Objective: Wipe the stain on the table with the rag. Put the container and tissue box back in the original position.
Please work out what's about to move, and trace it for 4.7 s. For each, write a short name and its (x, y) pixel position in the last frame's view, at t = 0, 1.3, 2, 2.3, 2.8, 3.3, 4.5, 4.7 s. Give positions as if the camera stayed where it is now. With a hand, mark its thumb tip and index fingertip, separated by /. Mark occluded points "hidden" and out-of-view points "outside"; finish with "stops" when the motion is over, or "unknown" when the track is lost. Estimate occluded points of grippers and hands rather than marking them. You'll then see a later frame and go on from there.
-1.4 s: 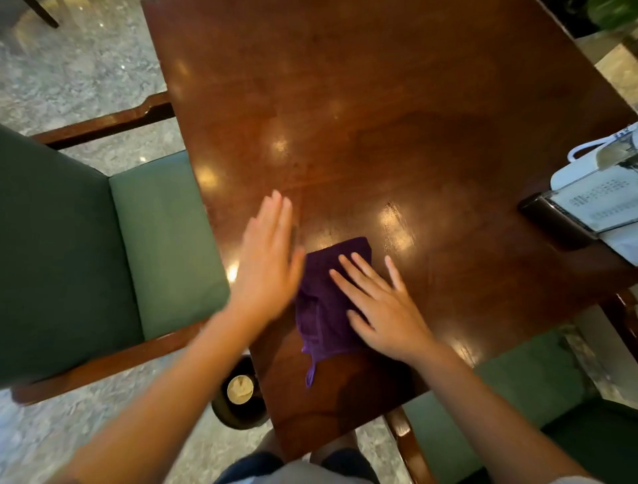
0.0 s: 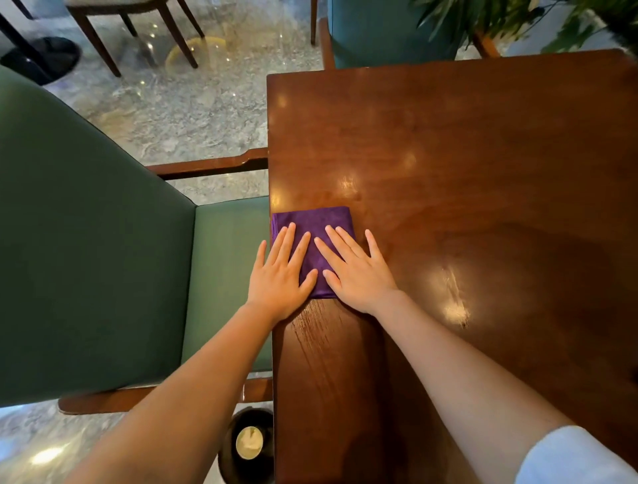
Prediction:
purple rag: (312, 250) (302, 241) stops
acrylic menu stand: outside outside outside outside (597, 218) (571, 213) (611, 222) (611, 222)
left hand: (316, 268)/(306, 230) (472, 396)/(460, 367) (470, 401)/(464, 356) (465, 399)/(461, 355) (465, 392)/(460, 354) (460, 397)/(465, 352) (467, 397)/(468, 353) (468, 398)/(467, 352)
right hand: (322, 267)/(319, 234) (618, 446)/(612, 422) outside outside outside outside outside outside

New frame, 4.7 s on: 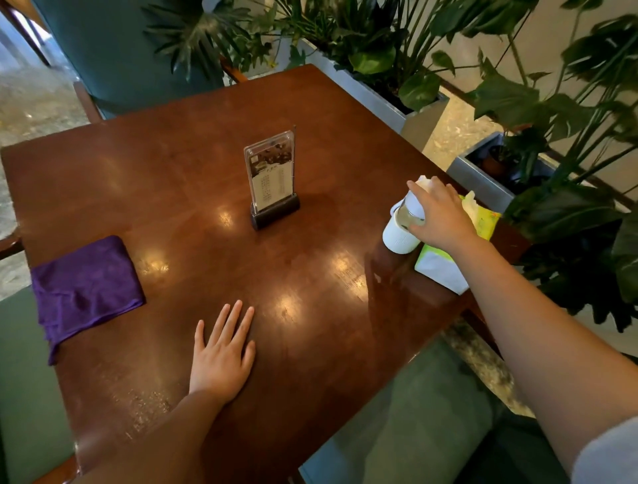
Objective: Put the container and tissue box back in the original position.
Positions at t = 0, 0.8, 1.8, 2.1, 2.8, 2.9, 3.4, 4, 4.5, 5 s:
white lidded cup: (407, 222) (309, 230) (209, 217) stops
green tissue pack: (459, 247) (459, 247) (459, 247) (459, 247) (459, 247) (459, 247) (459, 247) (450, 233) (368, 172) (343, 167)
left hand: (252, 338)/(246, 306) (251, 341)/(245, 308) (251, 339)/(247, 307) (253, 340)/(249, 309) (326, 305)/(320, 274) (339, 305)/(332, 273) (340, 307)/(332, 272) (340, 306)/(332, 271) (338, 311)/(329, 278) (339, 311)/(329, 278)
right hand: (411, 219)/(411, 182) (308, 232)/(297, 191) (197, 210)/(187, 173) (204, 213)/(190, 178) (366, 234)/(366, 212) (410, 245)/(416, 221) (450, 269)/(447, 247) (428, 252)/(435, 239) (354, 184)/(361, 172) (322, 177)/(325, 168)

